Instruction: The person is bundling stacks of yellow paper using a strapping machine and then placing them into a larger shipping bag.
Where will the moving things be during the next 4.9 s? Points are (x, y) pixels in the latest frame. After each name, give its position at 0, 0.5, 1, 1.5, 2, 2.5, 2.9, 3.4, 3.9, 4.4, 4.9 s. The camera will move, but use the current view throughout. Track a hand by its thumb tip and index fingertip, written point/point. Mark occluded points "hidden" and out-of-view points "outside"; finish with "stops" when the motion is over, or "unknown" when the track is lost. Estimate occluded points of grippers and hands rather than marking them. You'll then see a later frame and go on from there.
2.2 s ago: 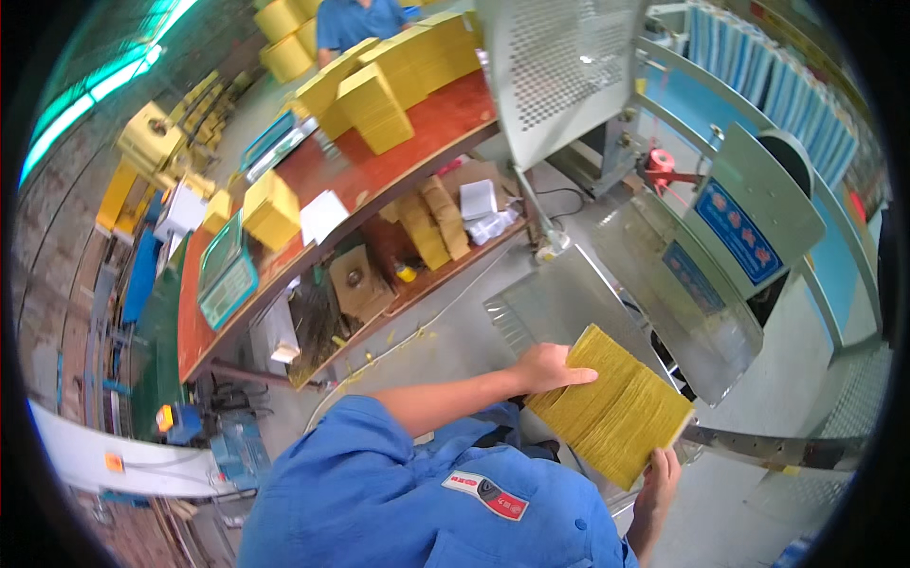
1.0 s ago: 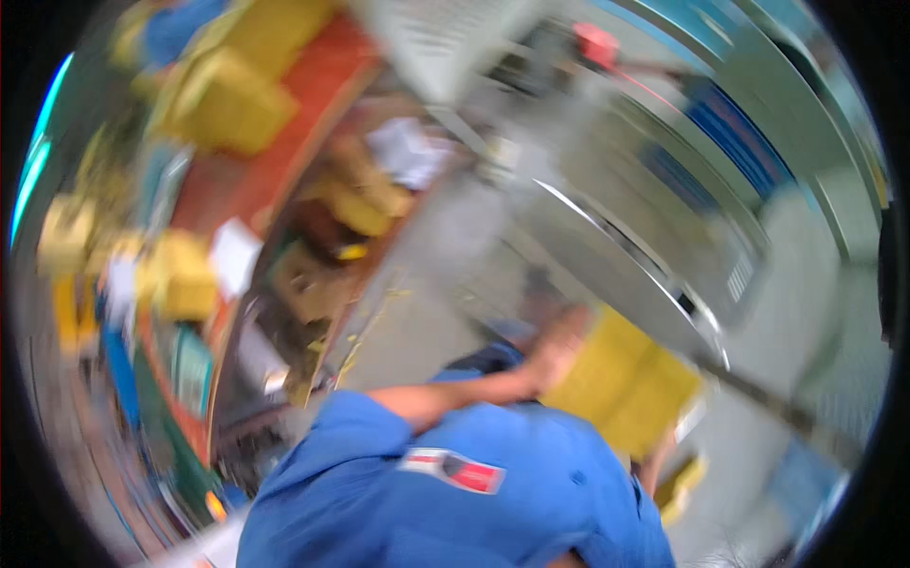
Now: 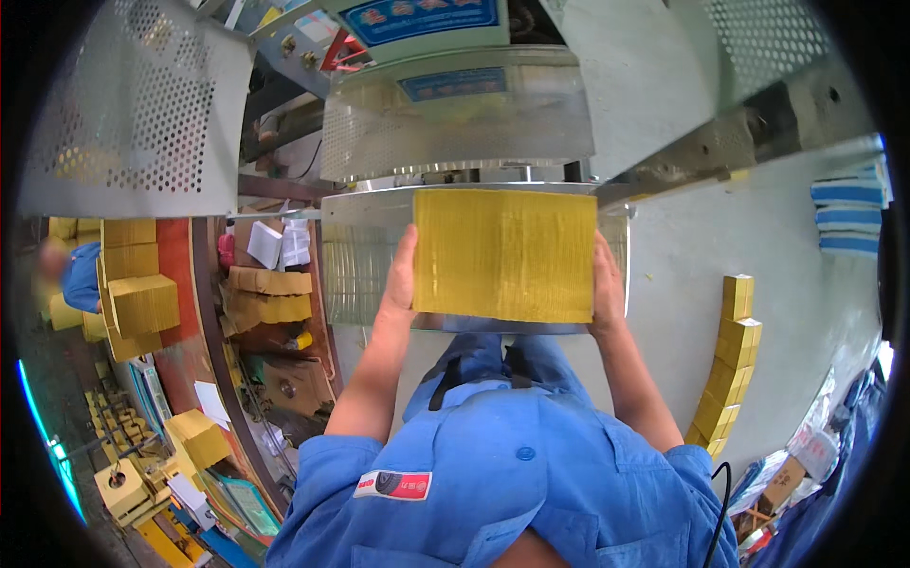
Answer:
yellow paper stack: (503, 256) (476, 247) (485, 215) (496, 174) (497, 176) (506, 173) (512, 171) (485, 196) (477, 269) (484, 268) (510, 344)
left hand: (407, 230)/(440, 224) (380, 230)/(413, 218) (398, 210)/(429, 196) (408, 168)/(435, 158) (419, 176)/(440, 164) (434, 171)/(453, 161) (443, 168)/(464, 156) (411, 208)/(431, 192) (400, 277)/(399, 269) (388, 259)/(403, 259) (455, 299)/(483, 299)
right hand: (595, 247)/(582, 225) (556, 246)/(555, 220) (571, 209)/(562, 183) (584, 163)/(569, 150) (581, 167)/(561, 152) (585, 165)/(561, 157) (585, 163)/(563, 156) (569, 186)/(550, 175) (560, 251)/(555, 246) (575, 240)/(564, 241) (589, 346)/(586, 327)

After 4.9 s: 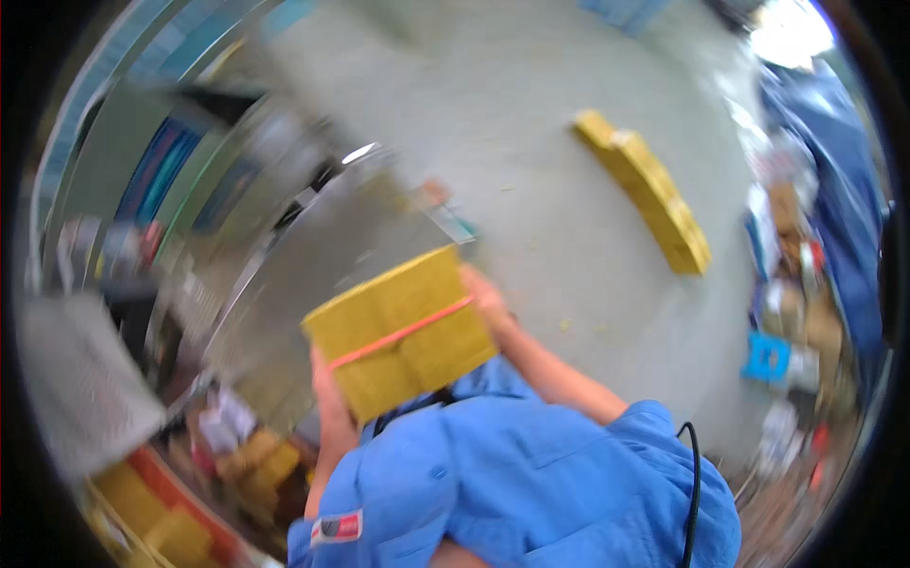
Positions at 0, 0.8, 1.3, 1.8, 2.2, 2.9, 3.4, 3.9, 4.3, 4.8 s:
yellow paper stack: (401, 334) (637, 278) (643, 159) (613, 114) (604, 123) (606, 123) (606, 123) hidden hidden hidden
left hand: (319, 338)/(344, 320) (624, 225)/(627, 240) (638, 119)/(621, 117) (614, 90)/(599, 90) (602, 104)/(590, 105) (590, 120)/(578, 108) (529, 163)/(509, 168) (597, 294)/(596, 303) (627, 334)/(628, 333) (590, 418)/(587, 413)
right hand: (463, 277)/(452, 266) (670, 281)/(656, 272) (671, 174)/(657, 170) (639, 125)/(627, 124) (624, 127)/(618, 132) (621, 132)/(622, 131) (640, 113)/(632, 109) (622, 123)/(613, 127) (618, 250)/(608, 259) (583, 409)/(574, 413)

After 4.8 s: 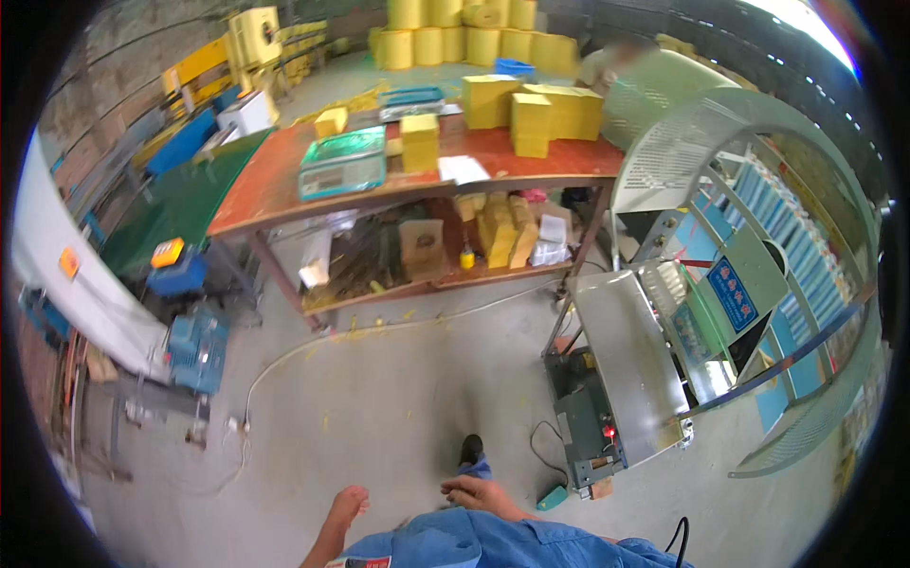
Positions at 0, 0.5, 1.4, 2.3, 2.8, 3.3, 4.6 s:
left hand: (363, 492)/(364, 493) (387, 335)/(388, 338) (458, 178)/(461, 183) (457, 168)/(455, 179) (454, 176)/(454, 174) (457, 169)/(455, 173) (453, 184)/(454, 180)
right hand: (452, 493)/(444, 485) (453, 333)/(446, 331) (487, 192)/(486, 193) (464, 178)/(460, 176) (468, 183)/(464, 179) (465, 180)/(462, 175) (470, 181)/(474, 183)

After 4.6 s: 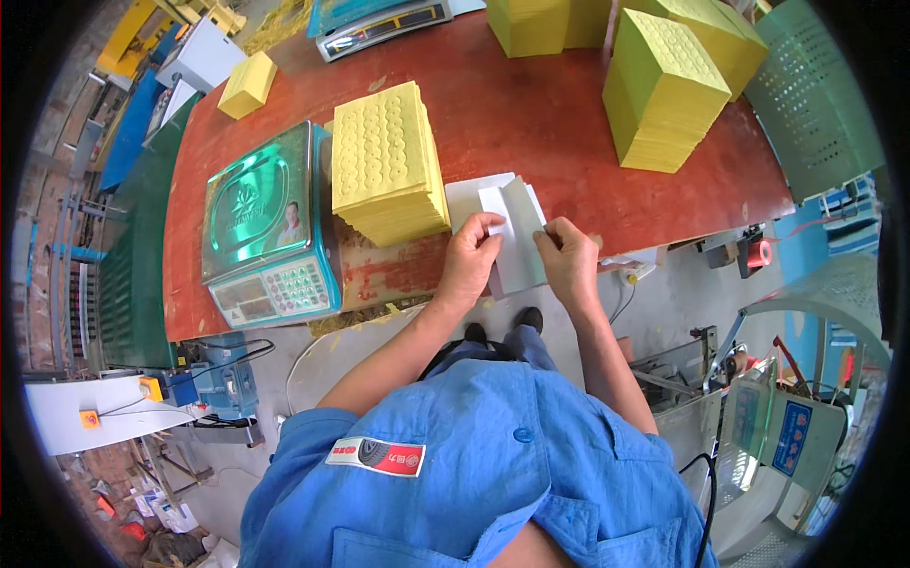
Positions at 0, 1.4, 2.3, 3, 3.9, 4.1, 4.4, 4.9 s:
yellow paper stack: (663, 94) (663, 94) (663, 94) (636, 126) (639, 198) (656, 239) (674, 357) (651, 472)
white cover sheet: (493, 224) (695, 30) (676, 51) (665, 77) (671, 158) (642, 157) hidden hidden
white cover sheet: (523, 234) (694, 213) (727, 165) (663, 89) (651, 264) (689, 312) (690, 450) (657, 528)
left hand: (500, 237)/(503, 220) (656, 15)/(654, 19) (652, 19)/outside (672, 76)/(662, 49) (671, 159)/(692, 127) (659, 153)/(669, 132) (637, 260)/(656, 259) (644, 433)/(655, 413)
right hand: (537, 235)/(545, 236) (717, 230)/(721, 216) (735, 167)/(726, 161) (659, 109)/(653, 109) (652, 283)/(646, 271) (679, 317)/(675, 297) (689, 440)/(691, 420) (648, 518)/(656, 513)

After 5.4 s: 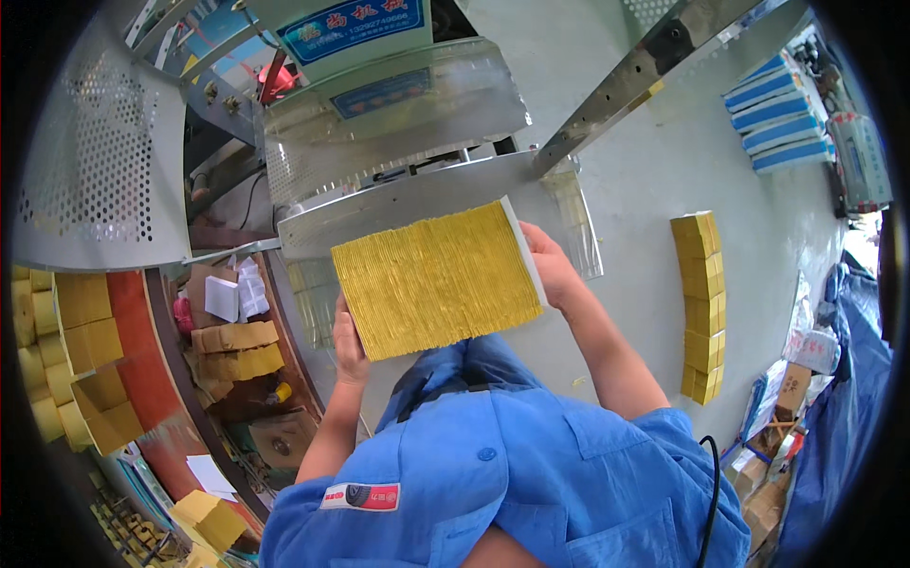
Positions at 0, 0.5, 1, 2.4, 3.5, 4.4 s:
yellow paper stack: (437, 280) (435, 280) (432, 281) (443, 262) (450, 145) (451, 150)
white cover sheet: (525, 251) (516, 249) (510, 235) hidden hidden hidden
left hand: (346, 314)/(355, 286) (349, 316)/(352, 284) (347, 314)/(350, 288) (354, 274)/(387, 254) (386, 146)/(387, 136) (378, 165)/(392, 157)
right hand: (511, 256)/(505, 230) (502, 251)/(496, 248) (514, 246)/(498, 237) (520, 225)/(504, 229) (525, 124)/(511, 118) (522, 129)/(503, 121)

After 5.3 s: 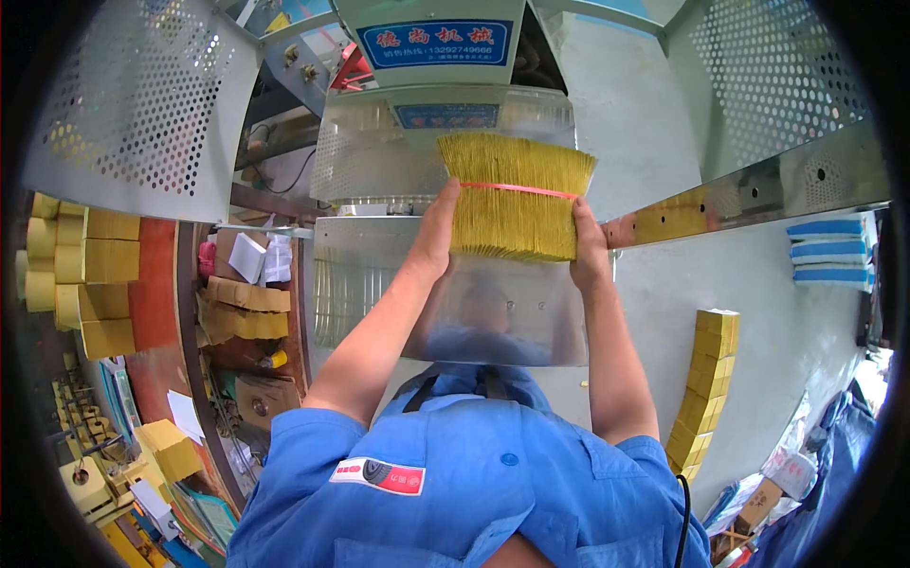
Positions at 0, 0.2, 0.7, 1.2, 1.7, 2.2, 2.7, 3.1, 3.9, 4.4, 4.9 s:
yellow paper stack: (513, 197) (497, 228) (477, 304) (479, 307) (489, 322) (596, 430) (685, 460) (735, 416) (731, 342) (726, 342) (792, 342)
left hand: (450, 184)/(468, 180) (432, 227)/(448, 222) (387, 312)/(397, 309) (401, 287)/(431, 283) (413, 305)/(430, 299) (610, 394)/(612, 390) (715, 427)/(707, 428) (760, 370)/(745, 381) (746, 310)/(734, 320) (732, 308)/(723, 313) (773, 359)/(769, 363)
right hand: (582, 202)/(559, 197) (567, 228)/(553, 222) (560, 300)/(560, 300) (560, 287)/(541, 273) (565, 326)/(555, 316) (625, 449)/(622, 434) (687, 488)/(686, 473) (739, 441)/(738, 428) (729, 365)/(721, 357) (727, 367)/(719, 362) (779, 388)/(778, 379)

